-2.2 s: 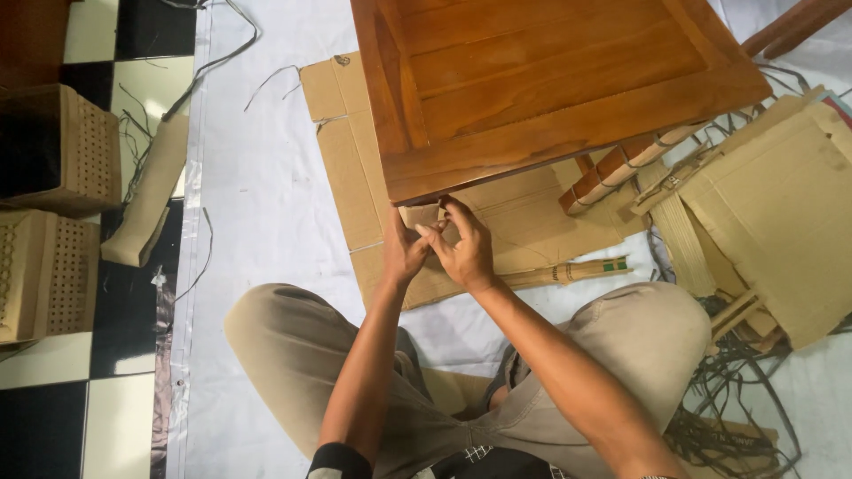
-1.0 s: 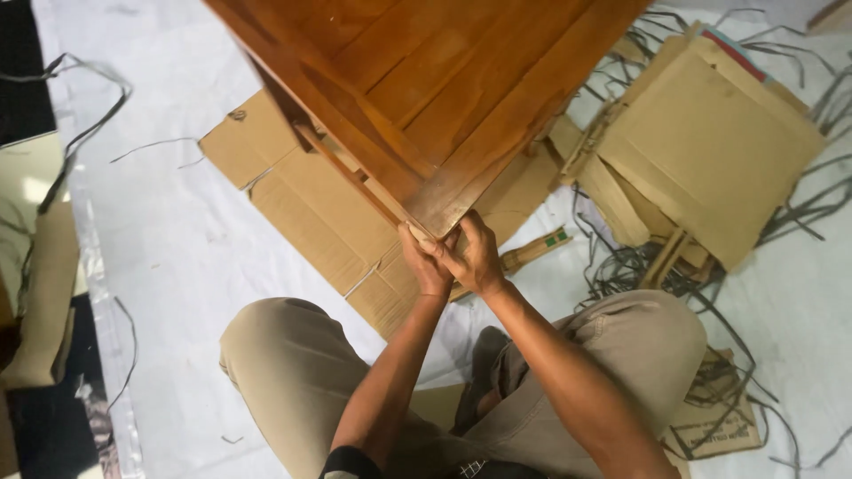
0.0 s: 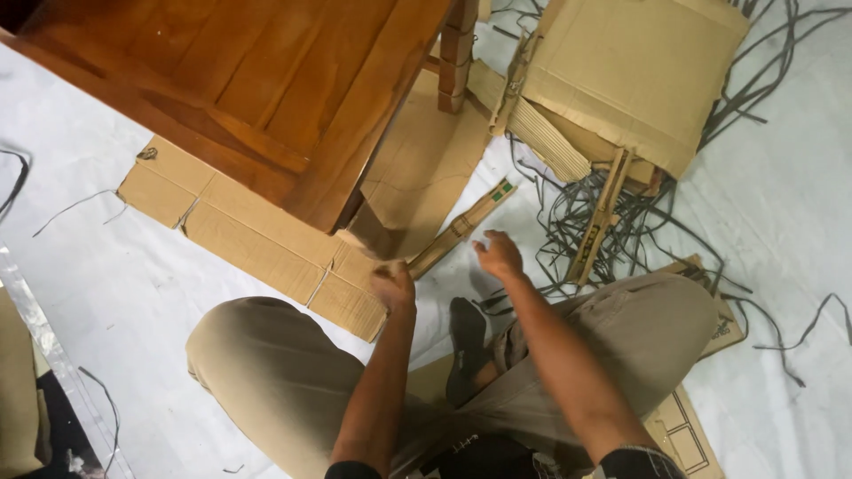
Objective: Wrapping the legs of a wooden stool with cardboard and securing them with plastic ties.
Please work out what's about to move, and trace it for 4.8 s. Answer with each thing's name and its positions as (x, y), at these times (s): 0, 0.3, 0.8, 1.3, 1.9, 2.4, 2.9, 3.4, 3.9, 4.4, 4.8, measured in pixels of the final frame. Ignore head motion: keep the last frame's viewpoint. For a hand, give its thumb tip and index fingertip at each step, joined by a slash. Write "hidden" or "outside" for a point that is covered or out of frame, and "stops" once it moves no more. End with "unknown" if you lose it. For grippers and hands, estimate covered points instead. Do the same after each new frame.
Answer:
cardboard leg sleeve: (366, 234) (366, 234) (366, 234) (366, 234) (358, 232) (354, 237) (352, 235) (345, 246) (344, 231) stops
black plastic tie: hidden (542, 220) (473, 243) (424, 256) (380, 233) (356, 231) (331, 230) (304, 229) (327, 253) (338, 243) (360, 232)
left hand: (401, 260)/(381, 266) (450, 276)/(444, 278) (448, 267)/(444, 267) (419, 255)/(422, 256) (370, 245)/(326, 217) (373, 240)/(325, 216) (381, 238)/(342, 206) (314, 222)/(311, 205) (340, 241)/(339, 236) (348, 238)/(347, 238) (361, 241)/(360, 238)
right hand: (475, 244)/(486, 236) (527, 238)/(542, 227) (489, 243)/(482, 244) (433, 265)/(433, 256) (361, 244)/(370, 209) (355, 241)/(365, 215) (340, 250)/(343, 223) (352, 251)/(341, 204) (349, 238)/(361, 212) (372, 231)/(380, 215) (370, 232)/(368, 232)

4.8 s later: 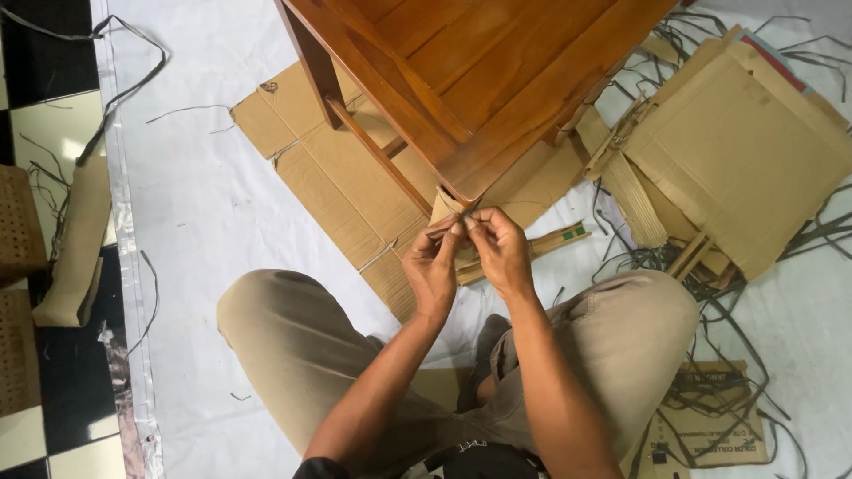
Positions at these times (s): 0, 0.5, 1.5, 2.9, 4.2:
left hand: (460, 227)/(459, 224) (465, 239)/(459, 235) (448, 223)/(449, 222) (461, 229)/(457, 226) (443, 222)/(451, 219)

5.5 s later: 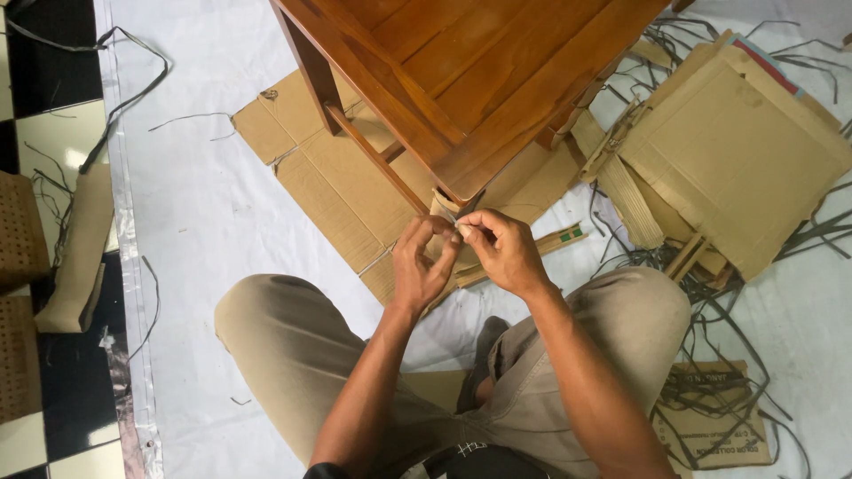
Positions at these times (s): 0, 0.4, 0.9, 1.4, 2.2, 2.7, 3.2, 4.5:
left hand: (458, 236)/(452, 238) (445, 242)/(446, 240) (453, 238)/(451, 248) (431, 212)/(443, 220) (435, 218)/(441, 224) (425, 215)/(436, 219) (445, 223)/(445, 234) (447, 221)/(450, 218)
right hand: (462, 230)/(460, 228) (463, 230)/(459, 228) (463, 230)/(460, 227) (468, 233)/(465, 222) (477, 216)/(475, 213) (480, 219)/(476, 217) (460, 228)/(454, 216) (459, 221)/(471, 215)

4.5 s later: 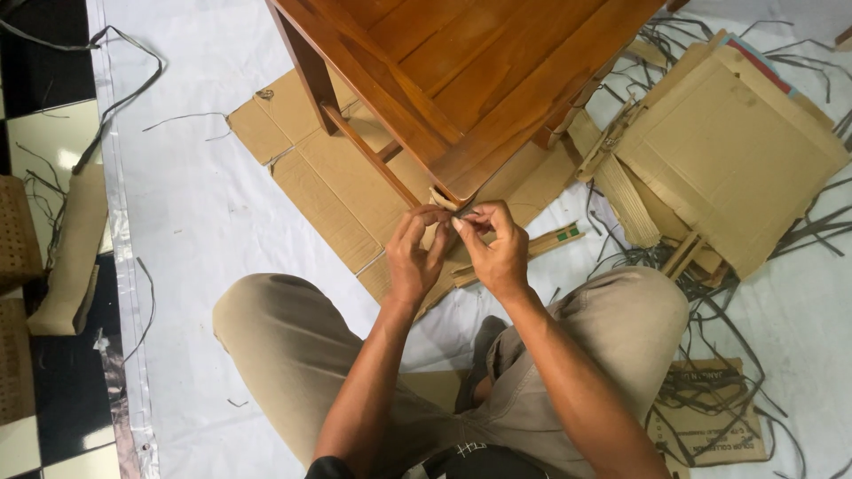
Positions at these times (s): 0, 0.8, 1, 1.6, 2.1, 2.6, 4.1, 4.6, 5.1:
black plastic tie: hidden hidden hidden hidden hidden hidden (598, 277) (577, 279) (490, 297)
left hand: (446, 221)/(448, 218) (443, 220)/(446, 218) (443, 218)/(444, 216) (444, 225)/(448, 219) (435, 213)/(437, 212) (432, 210)/(436, 211) (497, 314)/(495, 307) (494, 308)/(492, 302) (482, 285)/(482, 284)
right hand: (457, 221)/(469, 215) (453, 224)/(454, 217) (450, 228)/(451, 221) (452, 230)/(449, 220) (462, 231)/(470, 220) (475, 228)/(484, 222) (566, 294)/(581, 290) (550, 291)/(562, 292) (481, 314)/(482, 322)

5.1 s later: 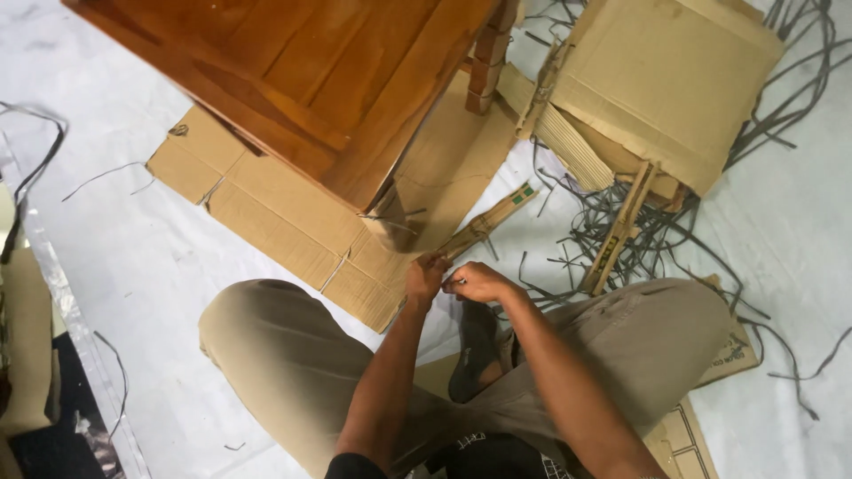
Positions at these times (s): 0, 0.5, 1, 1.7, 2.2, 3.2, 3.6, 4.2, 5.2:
cardboard leg sleeve: (387, 224) (387, 224) (377, 210) (372, 209) (366, 215) (367, 206) stops
black plastic tie: (455, 270) (444, 238) (422, 213) (375, 192) (338, 176) (358, 239) (387, 221) (388, 224) (384, 232)
left hand: (445, 260)/(447, 258) (440, 261)/(439, 257) (393, 234)/(358, 209) (390, 227)/(358, 197) (354, 181)/(357, 173) (367, 224)/(370, 227) (383, 223)/(382, 222) (392, 230)/(391, 231) (379, 245)/(380, 243)
right hand: (448, 290)/(452, 297) (438, 223)/(435, 223) (412, 192)/(410, 189) (379, 236)/(379, 187) (372, 236)/(377, 180) (385, 222)/(397, 197) (407, 217)/(401, 213) (393, 217)/(396, 214) (397, 243)/(381, 229)

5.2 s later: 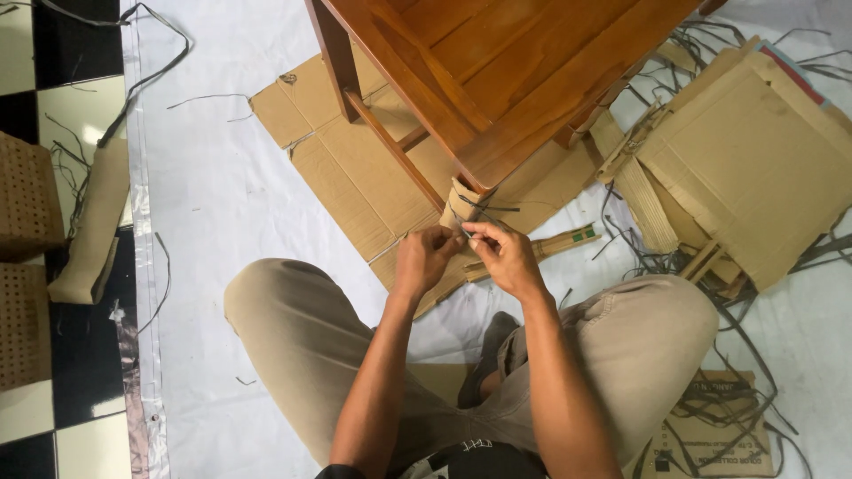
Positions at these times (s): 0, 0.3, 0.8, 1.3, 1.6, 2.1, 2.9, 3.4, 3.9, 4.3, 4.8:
black plastic tie: (465, 233) (460, 227) (462, 222) (455, 214) (459, 217) (465, 220) (467, 221) (466, 226) stops
left hand: (456, 243)/(456, 242) (457, 236)/(456, 238) (457, 218)/(459, 224) (455, 230)/(456, 224) (458, 237)/(458, 224) (446, 225)/(445, 221) (461, 234)/(459, 238) (464, 235)/(463, 235) (460, 222)/(459, 228) (455, 220)/(458, 242) (468, 228)/(467, 230)
right hand: (474, 247)/(464, 228) (467, 240)/(460, 228) (463, 231)/(465, 228) (466, 231)/(462, 225) (467, 233)/(463, 226) (481, 225)/(483, 219) (481, 224)/(486, 224) (470, 232)/(465, 221) (472, 231)/(470, 231) (472, 236)/(469, 233) (475, 236)/(472, 239)

